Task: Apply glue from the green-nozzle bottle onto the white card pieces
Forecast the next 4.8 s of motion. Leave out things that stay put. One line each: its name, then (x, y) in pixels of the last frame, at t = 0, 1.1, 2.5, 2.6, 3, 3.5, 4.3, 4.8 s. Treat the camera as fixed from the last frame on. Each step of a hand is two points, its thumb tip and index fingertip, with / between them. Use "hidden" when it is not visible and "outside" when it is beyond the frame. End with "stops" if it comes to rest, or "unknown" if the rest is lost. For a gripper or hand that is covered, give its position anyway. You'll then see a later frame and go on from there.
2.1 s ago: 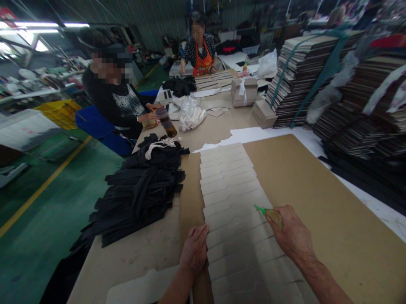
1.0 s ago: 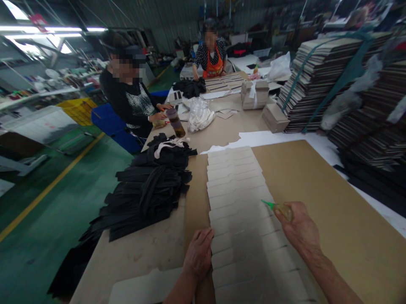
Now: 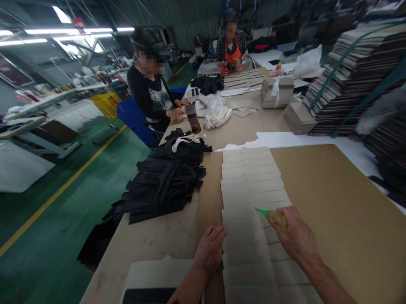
green-nozzle glue bottle: (276, 219) (245, 222) (292, 220) (293, 219) (306, 221) (306, 219) (296, 203) (276, 204)
right hand: (273, 217)/(278, 216) (242, 220)/(245, 219) (286, 218)/(292, 215) (284, 217)/(291, 216) (300, 219)/(306, 218) (298, 215)/(305, 214) (290, 201)/(295, 202) (273, 202)/(277, 201)

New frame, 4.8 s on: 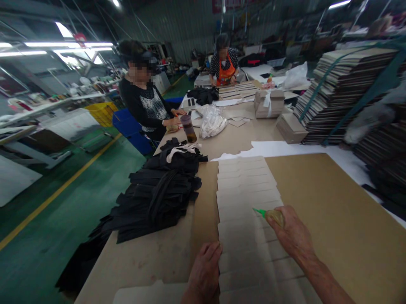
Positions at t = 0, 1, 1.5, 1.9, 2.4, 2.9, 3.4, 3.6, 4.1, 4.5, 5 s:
green-nozzle glue bottle: (274, 218) (246, 220) (242, 220) (249, 220) (307, 221) (298, 218) (297, 201) (289, 202) (278, 201) (263, 204) (257, 204)
left hand: (215, 261)/(225, 247) (217, 265)/(225, 248) (219, 264)/(225, 248) (218, 264)/(225, 248) (214, 262)/(224, 247) (214, 260)/(223, 247) (212, 261)/(223, 247) (211, 261)/(223, 246) (213, 261)/(224, 247) (217, 255)/(223, 249) (215, 244)/(219, 248)
right hand: (271, 216)/(276, 214) (243, 219)/(247, 217) (236, 218)/(240, 216) (244, 219)/(247, 217) (300, 216)/(308, 218) (292, 214)/(298, 213) (290, 199)/(298, 200) (284, 199)/(291, 199) (272, 199)/(278, 198) (260, 202)/(265, 200) (252, 202)/(257, 200)

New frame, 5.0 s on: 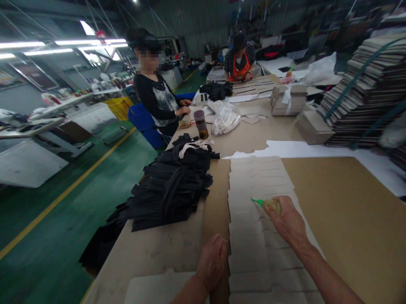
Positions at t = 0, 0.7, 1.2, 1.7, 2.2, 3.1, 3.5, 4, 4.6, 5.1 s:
green-nozzle glue bottle: (271, 206) (274, 208) (271, 206) (270, 207) (255, 206) (246, 207) (273, 207) (298, 208) (299, 207) (260, 208)
left hand: (225, 243)/(229, 247) (217, 223)/(224, 235) (226, 211)/(229, 211) (225, 217)/(233, 208) stops
right hand: (266, 204)/(272, 202) (267, 206)/(275, 202) (266, 205)/(273, 203) (265, 206)/(270, 204) (250, 205)/(254, 204) (245, 205)/(248, 205) (268, 206)/(272, 205) (293, 206)/(299, 205) (292, 205)/(297, 205) (257, 206)/(260, 205)

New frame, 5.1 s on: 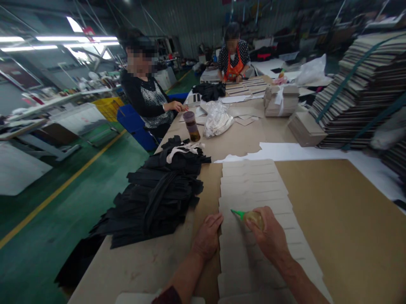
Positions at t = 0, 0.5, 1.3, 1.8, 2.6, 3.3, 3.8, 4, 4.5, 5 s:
green-nozzle glue bottle: (253, 220) (302, 206) (288, 203) (282, 202) (259, 202) (242, 205) (237, 206) (254, 205) (260, 203) (241, 192)
right hand: (250, 218)/(253, 216) (295, 203)/(303, 204) (285, 201)/(291, 200) (274, 201)/(280, 199) (255, 201)/(261, 199) (239, 204)/(244, 202) (235, 205)/(239, 203) (248, 204)/(253, 202) (254, 201)/(260, 199) (239, 191)/(244, 188)

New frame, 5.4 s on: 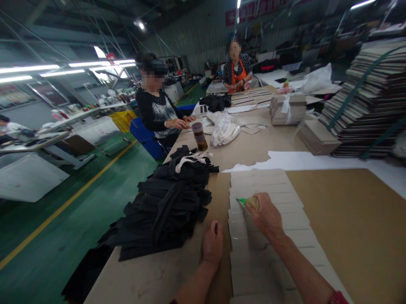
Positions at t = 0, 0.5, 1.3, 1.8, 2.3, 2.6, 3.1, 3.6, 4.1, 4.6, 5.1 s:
green-nozzle glue bottle: (252, 203) (258, 203) (271, 202) (281, 202) (272, 202) (288, 202) (294, 202) (285, 202) (292, 202) (295, 199) (308, 199)
left hand: (219, 223)/(223, 229) (227, 210)/(234, 204) stops
right hand: (250, 203)/(254, 201) (255, 202)/(258, 200) (267, 200)/(271, 200) (275, 200)/(280, 199) (272, 201)/(276, 200) (283, 202)/(287, 200) (288, 202)/(293, 201) (282, 200)/(286, 201) (289, 201)/(294, 200) (293, 198)/(296, 197) (304, 198)/(310, 198)

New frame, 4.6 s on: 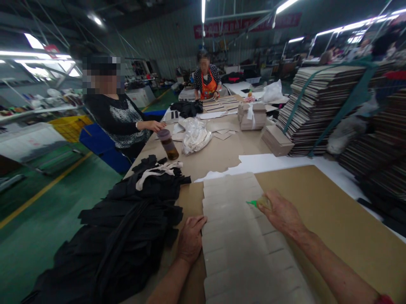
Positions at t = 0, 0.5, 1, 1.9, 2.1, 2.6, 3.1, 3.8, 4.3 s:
green-nozzle glue bottle: (264, 203) (275, 202) (273, 201) (261, 191) (270, 189) (271, 189) (256, 189) (241, 191) (220, 198)
right hand: (262, 203)/(265, 201) (271, 201)/(277, 200) (266, 200)/(271, 199) (258, 191)/(262, 188) (264, 189)/(270, 187) (268, 188)/(272, 187) (251, 191)/(255, 187) (236, 193)/(240, 190) (219, 199)/(222, 194)

